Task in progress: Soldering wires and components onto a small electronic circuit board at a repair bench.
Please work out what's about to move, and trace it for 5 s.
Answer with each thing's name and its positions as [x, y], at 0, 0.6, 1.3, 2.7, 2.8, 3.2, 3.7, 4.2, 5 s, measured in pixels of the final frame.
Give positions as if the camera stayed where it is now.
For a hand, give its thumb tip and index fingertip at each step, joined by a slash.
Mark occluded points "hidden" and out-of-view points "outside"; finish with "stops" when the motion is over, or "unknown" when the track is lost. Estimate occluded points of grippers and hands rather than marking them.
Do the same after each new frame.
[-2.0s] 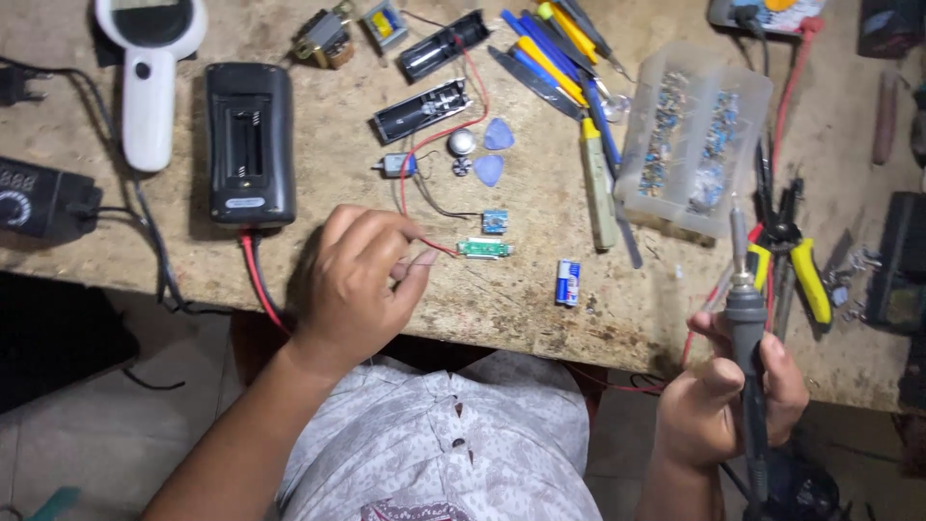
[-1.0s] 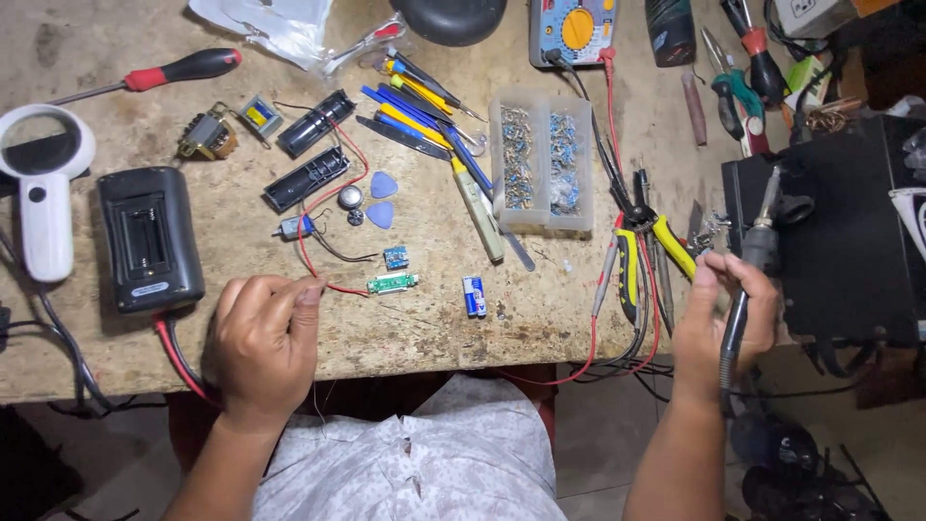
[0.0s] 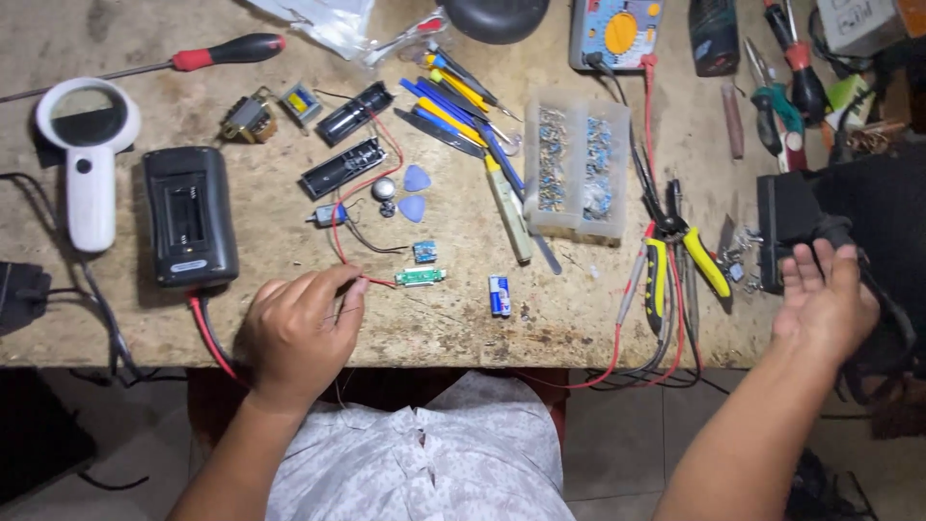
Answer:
white magnifying glass: [90, 156] [90, 156] [90, 156] [89, 163] [90, 164] [96, 156] [395, 318] [522, 338] [449, 330]
strand of solder wire: [340, 388] [340, 388] [335, 395] [331, 342] [331, 342] [331, 342] hidden hidden hidden
left hand: [361, 280]/[357, 276] [358, 282]/[357, 278] [359, 288]/[356, 277] [85, 195]/[32, 188] [86, 187]/[30, 180] [111, 175]/[53, 158] [367, 382]/[327, 338] [396, 383]/[373, 351] [345, 287]/[351, 277]
right hand: [841, 254]/[835, 248] [645, 226]/[665, 205] [539, 226]/[569, 209] [533, 310]/[537, 303] [533, 310]/[538, 303] [532, 311]/[536, 304] [478, 414]/[460, 355] [493, 371]/[485, 329] [436, 338]/[448, 309]

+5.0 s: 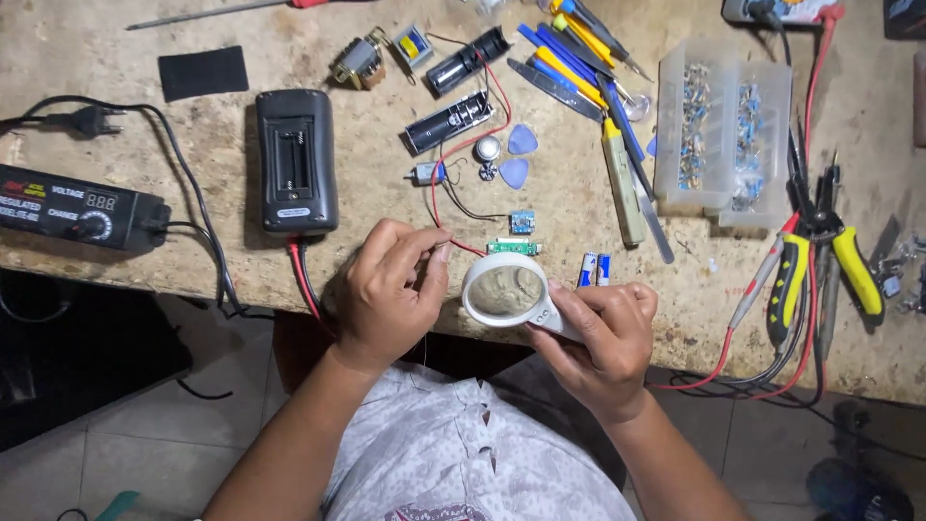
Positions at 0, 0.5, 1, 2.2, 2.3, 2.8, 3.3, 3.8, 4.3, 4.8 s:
white magnifying glass: [538, 307] [547, 312] [547, 313] [553, 309] [553, 311] [560, 308] [560, 313] [562, 315] [654, 319] [742, 306]
left hand: [442, 248]/[449, 239] [459, 247]/[463, 239] [463, 244]/[461, 240] [446, 240]/[462, 242] [456, 240]/[460, 243] [469, 240]/[470, 244] [496, 240]/[489, 226] [495, 239]/[492, 234] [492, 248]/[487, 234] [480, 254]/[475, 249]
right hand: [528, 314]/[548, 286] [535, 312]/[560, 284] [536, 327]/[568, 293] [539, 320]/[571, 291] [539, 322]/[572, 293] [542, 321]/[580, 289] [546, 324]/[580, 293] [547, 325]/[581, 295] [633, 330]/[673, 311] [839, 320]/[869, 315]

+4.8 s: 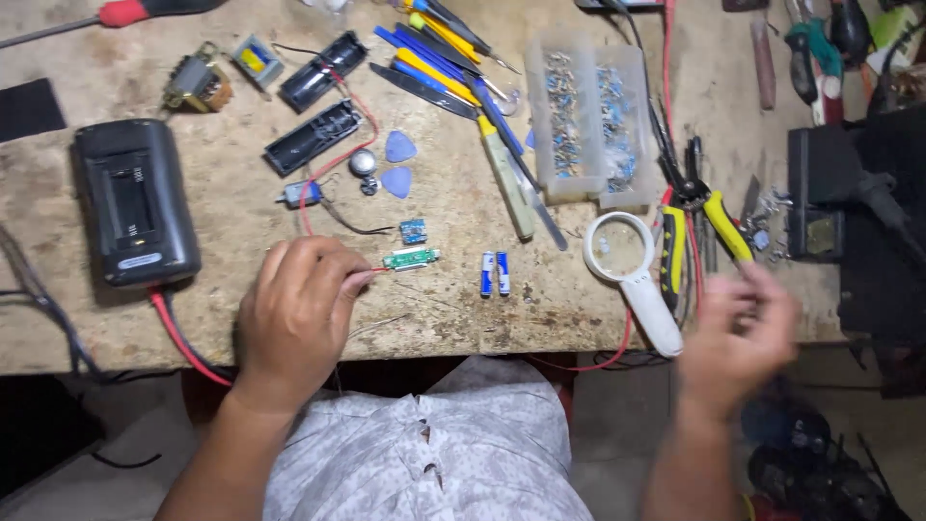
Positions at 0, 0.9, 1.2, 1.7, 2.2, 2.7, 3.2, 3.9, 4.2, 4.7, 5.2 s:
soldering iron: [883, 200] [823, 245] [805, 259] [544, 281] [531, 282] [531, 301] [548, 286] [508, 317] [496, 316] [492, 316] [485, 317]
thin red wire: [307, 188] [294, 192] [295, 197] [296, 196] [295, 192] [291, 194] [249, 175] [299, 193] stops
left hand: [367, 271]/[361, 267] [353, 276]/[356, 276] [354, 283]/[353, 279] [359, 282]/[345, 271] [354, 276]/[340, 268] [352, 277]/[336, 267] [289, 254]/[246, 248] [369, 285]/[346, 274] [368, 279]/[351, 270] [369, 279]/[345, 257] [370, 276]/[346, 253]

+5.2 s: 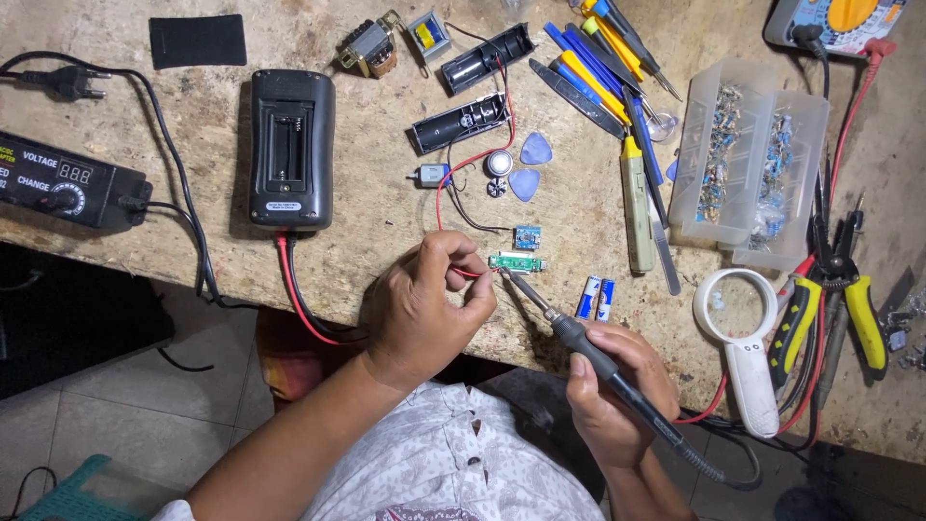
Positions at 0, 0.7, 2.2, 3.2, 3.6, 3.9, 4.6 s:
soldering iron: [583, 347] [582, 345] [585, 344] [614, 344] [643, 324] [599, 276] [596, 263]
thin red wire: [443, 179] [440, 180] [441, 180] [447, 185] [435, 192] [424, 202] [454, 197]
thin black wire: [459, 208] [459, 208] [459, 208] [459, 208] [459, 208] [459, 208] [454, 174]
left hand: [478, 275]/[468, 249] [473, 271]/[468, 249] [474, 273]/[468, 250] [475, 275]/[469, 252] [476, 275]/[474, 254] [497, 282]/[484, 251] [495, 250]/[494, 241]
right hand: [580, 355]/[593, 340] [578, 354]/[591, 337] [584, 355]/[596, 337] [617, 361]/[633, 339] [611, 357]/[630, 335] [542, 300]/[572, 278] [548, 286]/[565, 262]

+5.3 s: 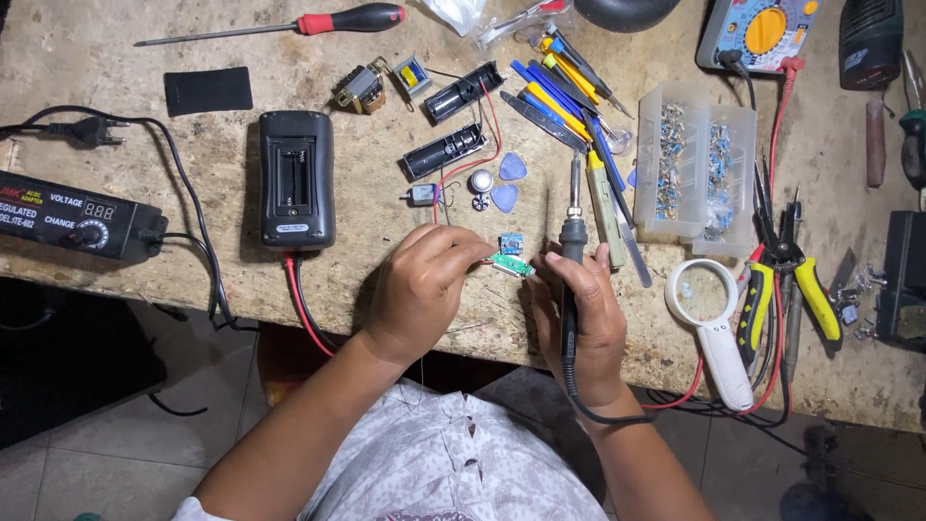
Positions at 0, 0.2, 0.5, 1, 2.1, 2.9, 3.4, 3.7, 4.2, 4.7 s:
soldering iron: [573, 258] [574, 258] [574, 256] [562, 263] [600, 276] [586, 293] [621, 301] [633, 308] [603, 300] [594, 305]
small green circuit board: [511, 265] [512, 265] [508, 274] [504, 281] [514, 307] stops
thin red wire: [438, 188] [438, 188] [438, 188] [438, 188] [438, 188] [448, 216] [435, 228] stops
strand of solder wire: hidden hidden hidden hidden hidden hidden [474, 324] [465, 324] [474, 281] [475, 277]
left hand: [472, 248]/[491, 254] [468, 253]/[489, 252] [476, 266]/[495, 262] [482, 273]/[501, 270] [487, 273]/[491, 261] [486, 275]/[485, 274] [477, 301]/[468, 286] [463, 324]/[454, 323] [471, 280]/[468, 277] [467, 279]/[465, 278]
right hand: [531, 281]/[545, 256] [532, 280]/[546, 256] [534, 280]/[548, 258] [518, 287]/[534, 270] [549, 300]/[575, 281] [538, 322]/[564, 300] [602, 324]/[629, 297] [641, 325]/[649, 303] [616, 299]/[607, 290] [597, 304]/[599, 290]

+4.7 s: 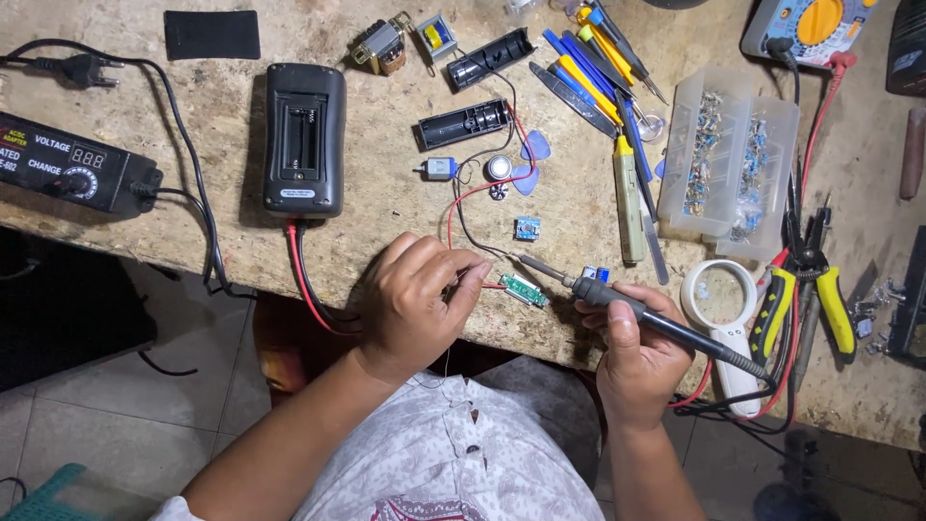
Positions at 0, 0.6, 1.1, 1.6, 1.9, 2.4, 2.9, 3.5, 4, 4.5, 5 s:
soldering iron: [612, 301] [608, 302] [607, 303] [607, 302] [606, 303] [607, 302] [664, 313] [610, 309] [590, 285] [593, 284] [642, 307]
thin black wire: [457, 200] [457, 200] [457, 200] [457, 200] [457, 200] [457, 200] [457, 200] [456, 181] [458, 186] [461, 195] [461, 195]
strand of solder wire: [492, 263] [492, 263] [493, 263] [493, 264] [494, 263] [494, 264] [462, 240] hidden hidden hidden hidden
left hand: [483, 265]/[481, 263] [483, 264]/[481, 263] [483, 265]/[480, 265] [485, 266]/[482, 265] [484, 265]/[482, 263] [486, 265]/[483, 264] [449, 240]/[459, 232] [488, 256]/[490, 250] [501, 261]/[505, 258] [500, 269]/[504, 268] [493, 267]/[505, 271]
right hand: [615, 301]/[617, 286] [611, 306]/[617, 289] [611, 307]/[618, 290] [610, 307]/[617, 289] [612, 306]/[618, 289] [610, 306]/[616, 289] [672, 346]/[699, 322] [573, 332]/[583, 323] [541, 308]/[559, 290] [550, 309]/[569, 288] [655, 342]/[662, 315]

